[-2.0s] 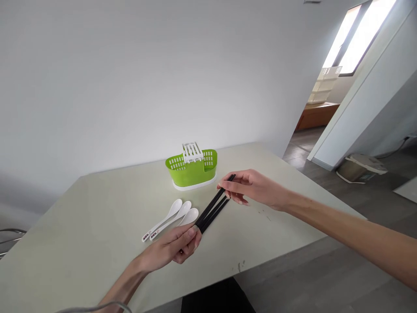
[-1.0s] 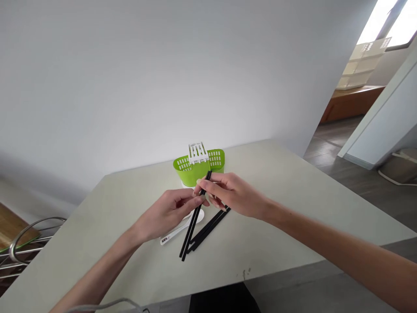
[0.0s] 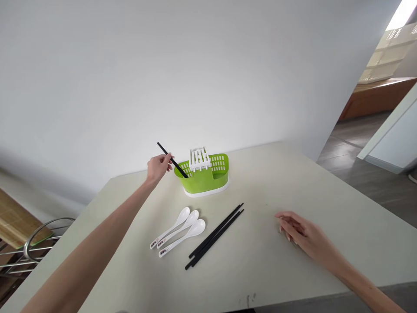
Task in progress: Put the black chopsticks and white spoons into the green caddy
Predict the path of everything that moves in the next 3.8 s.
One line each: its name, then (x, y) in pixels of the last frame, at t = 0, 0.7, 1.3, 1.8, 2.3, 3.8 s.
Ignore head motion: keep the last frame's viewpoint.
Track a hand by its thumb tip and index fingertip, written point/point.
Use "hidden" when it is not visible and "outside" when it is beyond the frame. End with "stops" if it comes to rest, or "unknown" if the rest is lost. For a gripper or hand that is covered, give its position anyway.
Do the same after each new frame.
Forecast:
pair of black chopsticks: (216, 231) (216, 231) (216, 231) (215, 221) (214, 208) (201, 208)
left hand: (172, 153)/(174, 160) (175, 154)/(173, 156) (226, 222)/(222, 219) unknown
right hand: (281, 220)/(275, 221) (280, 220)/(276, 222) (280, 221)/(276, 221) (280, 220)/(276, 222) (279, 220)/(276, 220) (229, 223)/(225, 226)

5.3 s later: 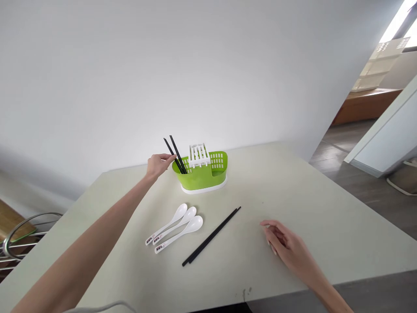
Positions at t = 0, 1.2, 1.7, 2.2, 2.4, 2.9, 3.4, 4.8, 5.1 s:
pair of black chopsticks: (212, 236) (227, 232) (161, 158) (139, 148) (150, 148) (168, 153) (174, 156) stops
left hand: (177, 157)/(173, 159) (231, 231)/(232, 234) (153, 145)/(151, 147) (135, 141)/(132, 144) (146, 141)/(143, 144) (171, 153)/(169, 154) (183, 162)/(177, 163) (179, 161)/(172, 161) (166, 177)/(163, 183)

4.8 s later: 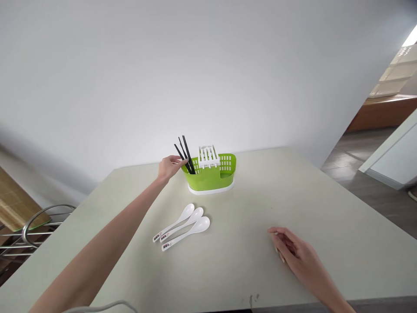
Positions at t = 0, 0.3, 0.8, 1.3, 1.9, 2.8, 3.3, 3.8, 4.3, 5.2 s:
white spoon: (175, 223) (175, 223) (178, 224) (160, 225) (159, 203) (177, 163) (183, 166) stops
white spoon: (184, 223) (184, 223) (184, 223) (184, 223) (184, 223) (184, 223) (184, 223) (184, 223) (184, 228) (176, 161)
left hand: (188, 160)/(181, 160) (175, 175)/(172, 181) (190, 210)/(187, 204) (171, 207)/(166, 212) (170, 189)/(164, 191) (178, 164)/(177, 163) (177, 167)/(184, 164) (192, 206)/(189, 202) (195, 213)/(190, 213) (171, 160)/(172, 159)

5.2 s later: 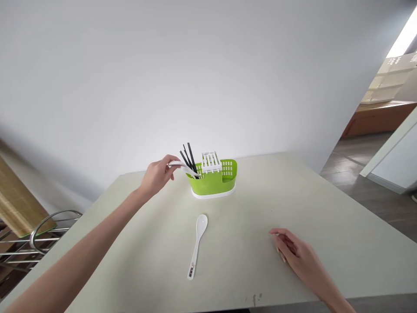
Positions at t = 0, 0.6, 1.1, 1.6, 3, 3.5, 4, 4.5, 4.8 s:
white spoon: (197, 245) (197, 245) (197, 245) (193, 246) (193, 174) (200, 177) stops
left hand: (179, 166)/(179, 164) (182, 172)/(187, 172) (176, 191)/(179, 183) (205, 227)/(200, 226) (190, 173)/(193, 174) (193, 182)/(195, 174) (162, 205)/(161, 206) (157, 207)/(160, 215) (156, 209)/(157, 217)
right hand: (275, 237)/(270, 236) (274, 237)/(270, 237) (276, 237)/(272, 237) (277, 236)/(271, 236) (276, 237)/(271, 236) (277, 237)/(272, 237) (262, 231)/(260, 230) (228, 200)/(225, 181) (231, 198)/(228, 182)

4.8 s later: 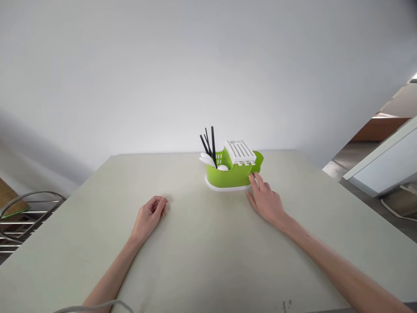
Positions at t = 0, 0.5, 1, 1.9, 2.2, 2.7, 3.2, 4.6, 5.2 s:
green utensil caddy: (233, 170) (240, 167) (241, 168) (241, 168) (241, 168) (241, 168) (241, 168) (241, 167) (246, 168)
left hand: (168, 198)/(167, 206) (133, 203)/(134, 210) (126, 203)/(126, 209) (122, 203)/(123, 207) (121, 203)/(123, 207) (122, 203)/(123, 208) (125, 204)/(124, 210) (130, 205)/(129, 213) (167, 196)/(164, 204)
right hand: (251, 190)/(248, 173) (249, 186)/(256, 171) (243, 196)/(255, 178) (236, 207)/(240, 195) (236, 206)/(240, 196) (236, 207)/(239, 195) (236, 207)/(240, 196) (248, 186)/(251, 171) (263, 190)/(261, 169)

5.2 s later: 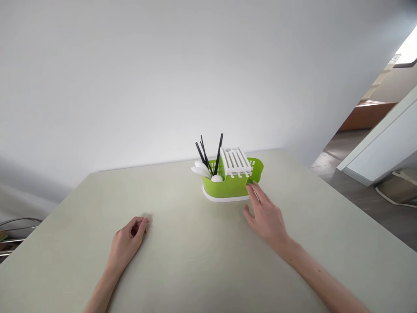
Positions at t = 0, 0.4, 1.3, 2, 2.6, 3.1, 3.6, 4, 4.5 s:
green utensil caddy: (231, 180) (221, 196) (223, 198) stops
pair of black chopsticks: (202, 156) (202, 156) (188, 174) (129, 141) (92, 258) (89, 265) (94, 252) (96, 251) (100, 247)
pair of black chopsticks: (205, 155) (205, 155) (205, 155) (205, 155) (205, 155) (205, 155) (205, 155) (205, 155) (176, 141)
left hand: (147, 220)/(146, 228) (147, 220)/(145, 229) (194, 162)/(185, 170) (94, 114)/(104, 123) (127, 215)/(119, 218) (123, 219)/(120, 219) (107, 241)/(109, 241) (183, 168)/(178, 169) (162, 114)/(170, 125)
right hand: (249, 204)/(245, 181) (245, 223)/(241, 197) (280, 245)/(272, 238) (280, 249)/(272, 247) (278, 253)/(272, 250) stops

